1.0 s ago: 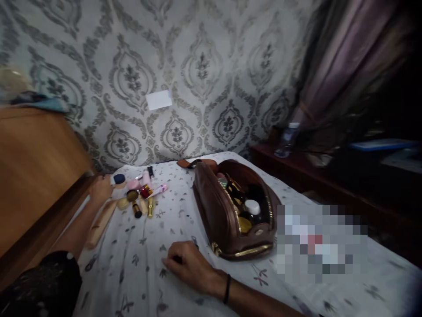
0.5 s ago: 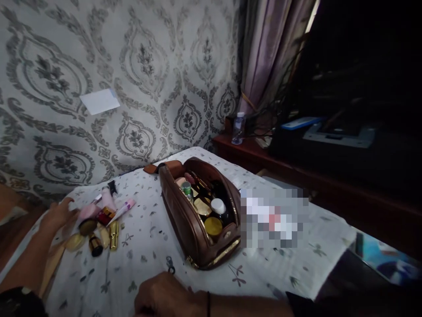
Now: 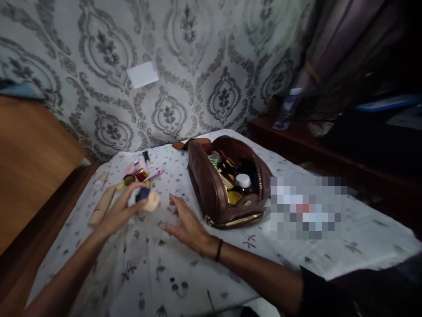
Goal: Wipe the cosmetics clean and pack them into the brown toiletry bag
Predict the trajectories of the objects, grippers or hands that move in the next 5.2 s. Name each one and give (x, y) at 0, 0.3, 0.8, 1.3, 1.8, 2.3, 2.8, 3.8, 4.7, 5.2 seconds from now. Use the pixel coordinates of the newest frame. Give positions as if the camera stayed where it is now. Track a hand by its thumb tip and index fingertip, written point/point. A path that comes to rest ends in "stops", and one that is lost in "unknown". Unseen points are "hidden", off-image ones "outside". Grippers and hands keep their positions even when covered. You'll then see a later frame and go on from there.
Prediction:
peach jar with blue lid: (147, 206) (163, 222) (160, 233) (166, 216) (169, 211) (165, 230) (159, 217) (158, 226) (149, 230) (158, 219)
white wipe: hidden (154, 228) (157, 213) (157, 230) (157, 218) (162, 219) (151, 214) (155, 226) (146, 221) (156, 217)
right hand: (161, 227)/(164, 198) (159, 235)/(158, 208) (160, 245)/(155, 221) (161, 226)/(166, 202) (165, 221)/(173, 203) (168, 232)/(162, 221) (159, 229)/(165, 211) (163, 228)/(163, 211) (160, 229)/(161, 213) (164, 217)/(167, 206)

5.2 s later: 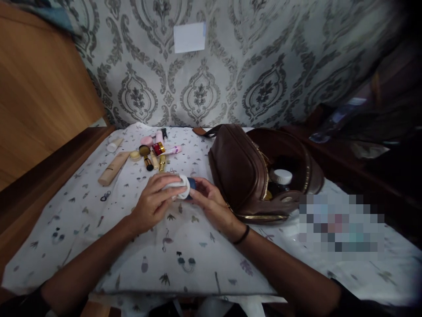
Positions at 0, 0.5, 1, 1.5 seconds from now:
white wipe: (182, 187) (178, 190) (169, 184) (176, 192)
left hand: (174, 195)/(190, 189) (175, 200)/(189, 202) (166, 188)/(169, 177) (171, 191)/(179, 181)
right hand: (189, 189)/(189, 181) (199, 176)/(186, 179) (199, 179)/(188, 181) (198, 179)/(192, 176)

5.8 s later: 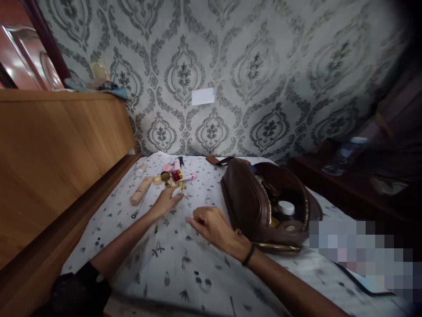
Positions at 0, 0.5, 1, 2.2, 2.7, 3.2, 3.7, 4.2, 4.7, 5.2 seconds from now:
white wipe: (177, 192) hidden hidden (184, 210) (185, 211) (186, 212) (184, 210) (187, 210) (184, 211) (181, 212)
red jar with gold lid: (177, 175) (177, 175) (177, 175) (185, 212) (187, 216) (190, 216) (192, 215) (198, 208) (195, 214) (191, 216)
white and pink tube: (189, 178) (189, 177) (155, 186) (152, 196) stops
left hand: (182, 193)/(183, 193) (179, 179)/(181, 179) (152, 195)/(154, 193) (196, 204)/(195, 204) unknown
right hand: (188, 218)/(202, 228) (188, 217)/(195, 229) (187, 217)/(195, 230) (185, 223)/(191, 202) (187, 227)/(192, 207) (188, 225)/(189, 208) (188, 225)/(189, 207) (193, 213)/(195, 203) (191, 222)/(194, 198) (186, 227)/(190, 197)

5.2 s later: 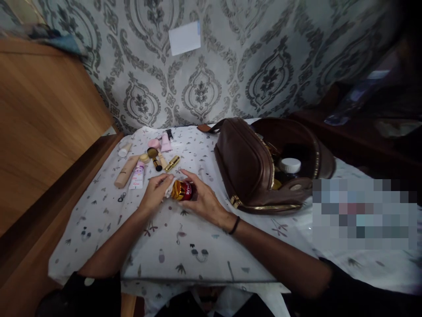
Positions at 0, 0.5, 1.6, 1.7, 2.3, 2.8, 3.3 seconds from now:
red jar with gold lid: (185, 190) (186, 181) (182, 184) (182, 184) (183, 185) (182, 180) (180, 181)
left hand: (175, 174)/(176, 182) (176, 177)/(179, 168) (171, 174)/(176, 172) (172, 175)/(178, 173) (171, 174)/(179, 171) (170, 171)/(181, 178) (178, 175)/(185, 180)
right hand: (177, 203)/(179, 171) (188, 179)/(186, 170) (187, 184)/(185, 177) (186, 185)/(186, 176) (188, 184)/(185, 177) (185, 185)/(185, 173) (183, 188)/(187, 175)

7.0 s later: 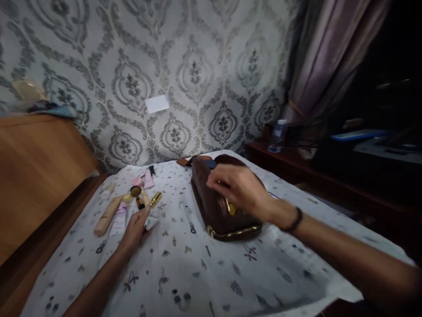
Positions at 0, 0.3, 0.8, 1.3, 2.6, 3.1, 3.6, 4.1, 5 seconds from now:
white wipe: hidden hidden hidden (147, 215) (150, 228) (159, 235) (149, 234) (148, 230) (157, 236)
pink jar: (137, 182) (137, 182) (140, 179) (160, 211) (160, 224) (166, 219) (160, 233) (162, 232) (162, 229)
left hand: (150, 205)/(153, 212) (137, 189)/(137, 186) (144, 182)/(137, 181) (161, 214)/(161, 201) (155, 233)/(157, 213) (157, 244)/(159, 223) (163, 249)/(157, 213) (151, 234)/(154, 217) (161, 244)/(163, 225)
right hand: (208, 182)/(211, 189) (162, 253)/(175, 253) (162, 247)/(173, 249) (169, 215)/(166, 208) (159, 239)/(166, 218) (164, 229)/(165, 217) (159, 244)/(158, 229) (159, 241)/(157, 221) (162, 232)/(162, 230)

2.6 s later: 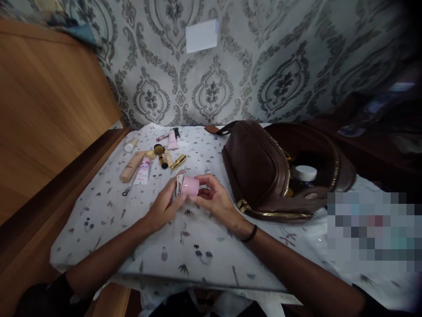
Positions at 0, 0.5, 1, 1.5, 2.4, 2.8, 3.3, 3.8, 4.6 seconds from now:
white wipe: (178, 187) (191, 195) (177, 192) (177, 188) (188, 196) (194, 198) (178, 198) (177, 194) (183, 204)
pink jar: (189, 186) (199, 182) (191, 194) (192, 194) (193, 191) (196, 188) (188, 190) (194, 192) (339, 161)
left hand: (185, 193)/(186, 174) (187, 203)/(196, 184) (193, 210)/(186, 174) (181, 193)/(184, 177) (189, 205)/(197, 187) (189, 207)/(199, 187) (187, 194)/(190, 184) (187, 198)/(188, 178) (187, 200)/(186, 196)
right hand: (189, 199)/(196, 181) (198, 191)/(196, 180) (192, 205)/(188, 189) (190, 202)/(187, 182) (195, 193)/(191, 191) (198, 189)/(194, 188) (188, 204)/(191, 181) (189, 203)/(190, 181) (279, 189)/(304, 138)

